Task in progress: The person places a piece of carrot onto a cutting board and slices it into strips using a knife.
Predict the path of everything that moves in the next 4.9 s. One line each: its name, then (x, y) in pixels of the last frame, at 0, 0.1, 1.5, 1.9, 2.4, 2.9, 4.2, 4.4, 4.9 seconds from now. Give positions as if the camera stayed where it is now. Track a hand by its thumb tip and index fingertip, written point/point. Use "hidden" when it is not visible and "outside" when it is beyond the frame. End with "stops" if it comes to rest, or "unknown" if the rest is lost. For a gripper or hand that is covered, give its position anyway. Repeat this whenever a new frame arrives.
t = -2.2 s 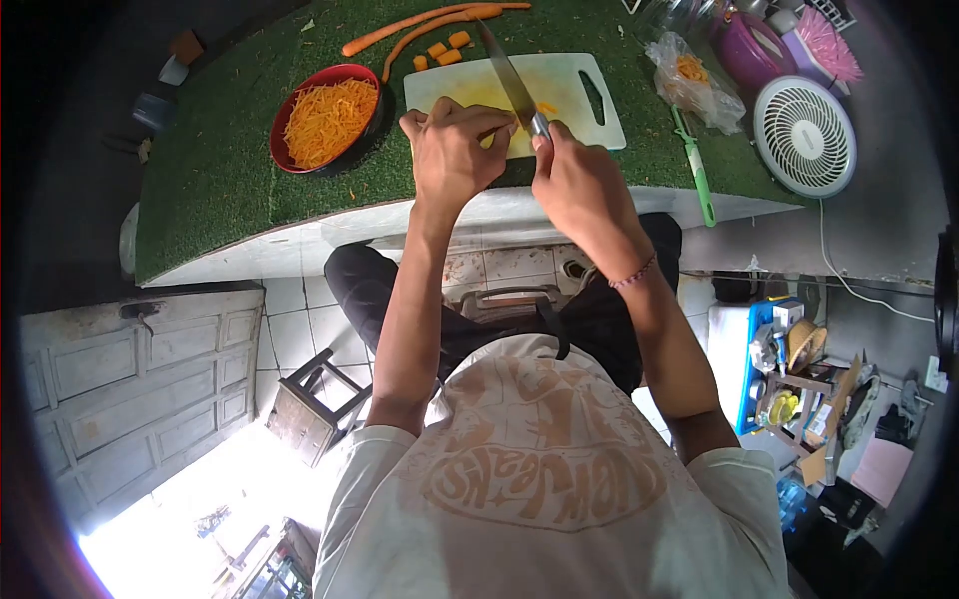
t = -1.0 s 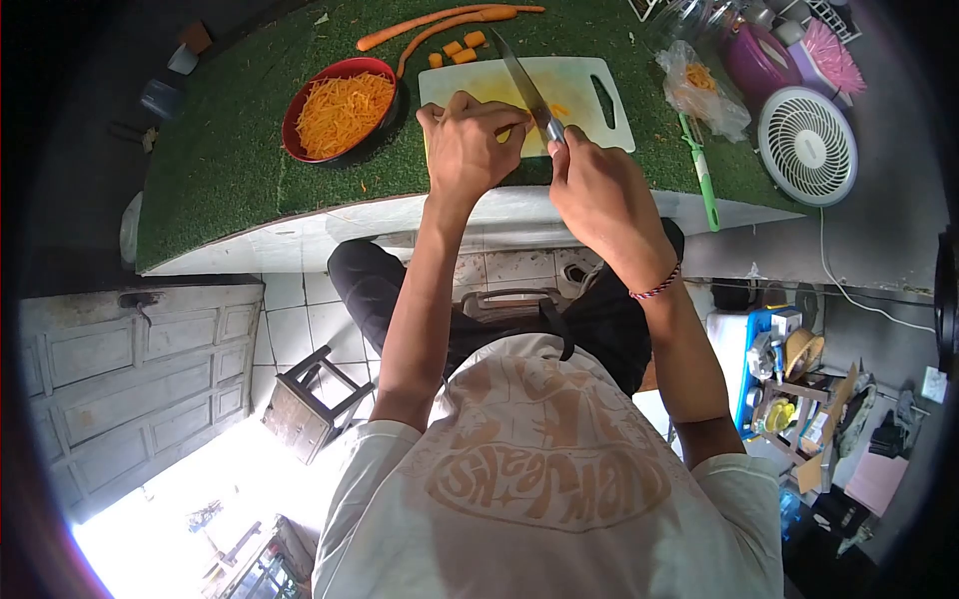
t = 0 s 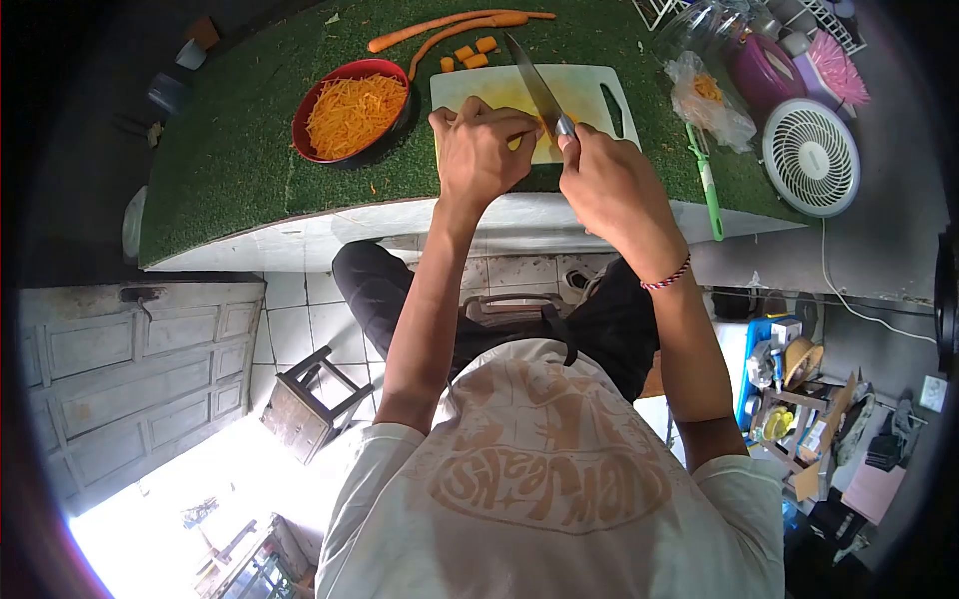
large kitchen knife: (550, 108) (549, 110) (551, 107) (552, 118) (556, 118) (554, 120) (553, 133) (558, 127) (553, 119)
right hand: (567, 149)/(578, 159) (565, 152)/(578, 161) (570, 138)/(579, 158) (568, 159)/(582, 174) (573, 155)/(586, 172) (567, 162)/(585, 176) (563, 196)/(578, 190) (579, 182)/(587, 189) (572, 164)/(583, 174)

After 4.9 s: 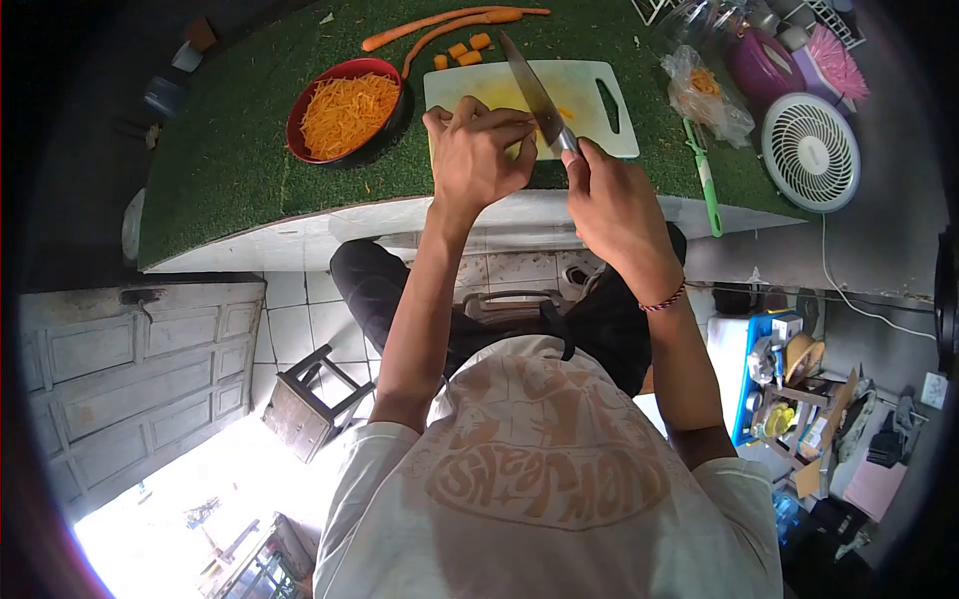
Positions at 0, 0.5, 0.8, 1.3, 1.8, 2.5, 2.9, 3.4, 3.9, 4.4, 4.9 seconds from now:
right hand: (566, 160)/(578, 170) (559, 168)/(572, 171) (555, 169)/(570, 173) (564, 147)/(570, 157) (576, 168)/(584, 176) (572, 177)/(578, 181) (571, 175)/(575, 188) (578, 173)/(583, 181) (574, 178)/(580, 182) stops

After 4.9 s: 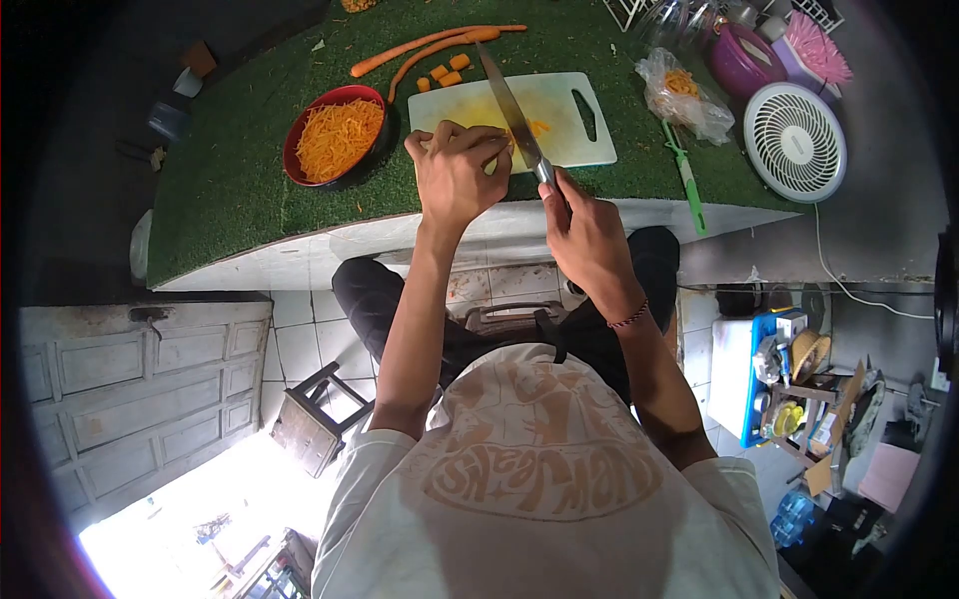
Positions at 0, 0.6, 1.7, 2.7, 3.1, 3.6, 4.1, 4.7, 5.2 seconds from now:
large kitchen knife: (524, 133) (526, 133) (530, 133) (529, 139) (543, 142) (525, 143) (506, 144) (542, 145) (557, 177)
left hand: (500, 150)/(501, 147) (501, 150)/(503, 146) (501, 149)/(503, 146) (504, 146)/(502, 145) (494, 143)/(494, 140) (499, 175)/(505, 144) (526, 184)/(523, 134) (539, 195)/(536, 140) (534, 153)/(516, 94)
right hand: (544, 191)/(551, 184) (546, 187)/(551, 194) (551, 173)/(549, 193) (552, 185)/(552, 205) (568, 204)/(573, 195) (563, 218)/(566, 177) (547, 216)/(548, 177) (574, 222)/(572, 184) (592, 254)/(589, 216)

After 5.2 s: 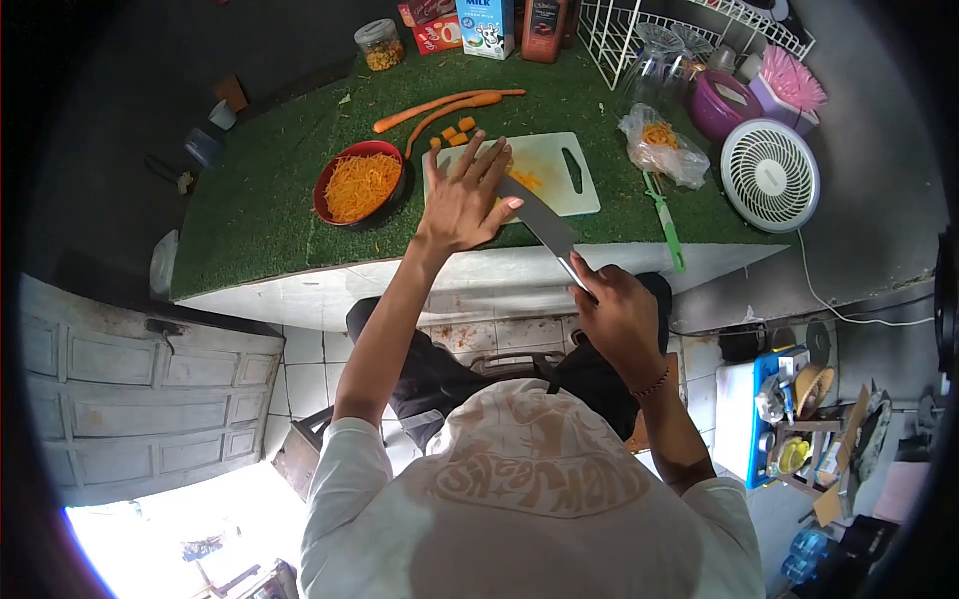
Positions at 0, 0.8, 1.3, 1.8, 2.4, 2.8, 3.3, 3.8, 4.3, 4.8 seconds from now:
large kitchen knife: (544, 225) (612, 231) (582, 224) (583, 224) (574, 215) (570, 215) (571, 219) (576, 227) (576, 232) (555, 202)
thin carrot slices: (524, 177) (523, 179) (527, 180) (530, 181) (532, 183) (511, 181) (520, 181) (510, 180) (501, 179) (510, 175)
left hand: (524, 204)/(511, 154) (521, 192)/(521, 158) (503, 189)/(504, 181) (524, 188)/(519, 181) (523, 187)/(523, 184) (501, 184)/(503, 174) (512, 186)/(513, 182) (531, 179)/(519, 181) (511, 194)/(512, 187) (526, 203)/(528, 198)
right hand: (576, 291)/(572, 258) (636, 309)/(641, 285) (609, 293)/(611, 270) (612, 294)/(612, 271) (604, 281)/(601, 266) (601, 273)/(601, 258) (603, 278)/(604, 261) (606, 287)/(602, 270) (602, 290)/(597, 275) (566, 243)/(569, 242)

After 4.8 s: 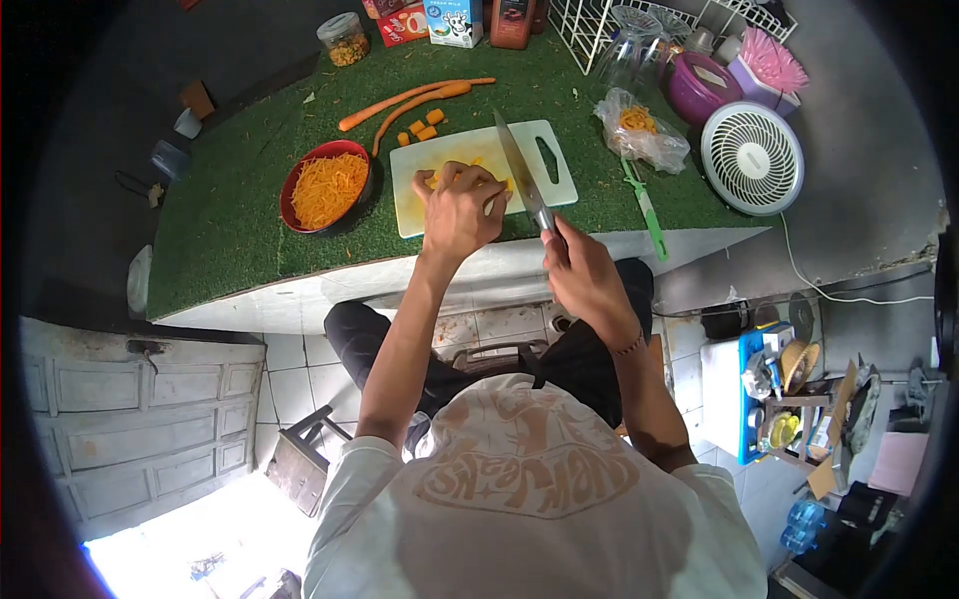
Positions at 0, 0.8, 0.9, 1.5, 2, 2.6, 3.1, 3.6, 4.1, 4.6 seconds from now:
large kitchen knife: (530, 195) (529, 190) (530, 193) (530, 196) (524, 189) (526, 196) (526, 180) (524, 191) (520, 175) (520, 185)
right hand: (544, 237)/(547, 236) (554, 236)/(557, 233) (558, 241)/(561, 237) (562, 244)/(565, 235) (546, 242)/(549, 236) (557, 251)/(564, 250) (551, 220)/(557, 225) (549, 243)/(560, 246) (542, 212)/(551, 219) (541, 231)/(553, 234)

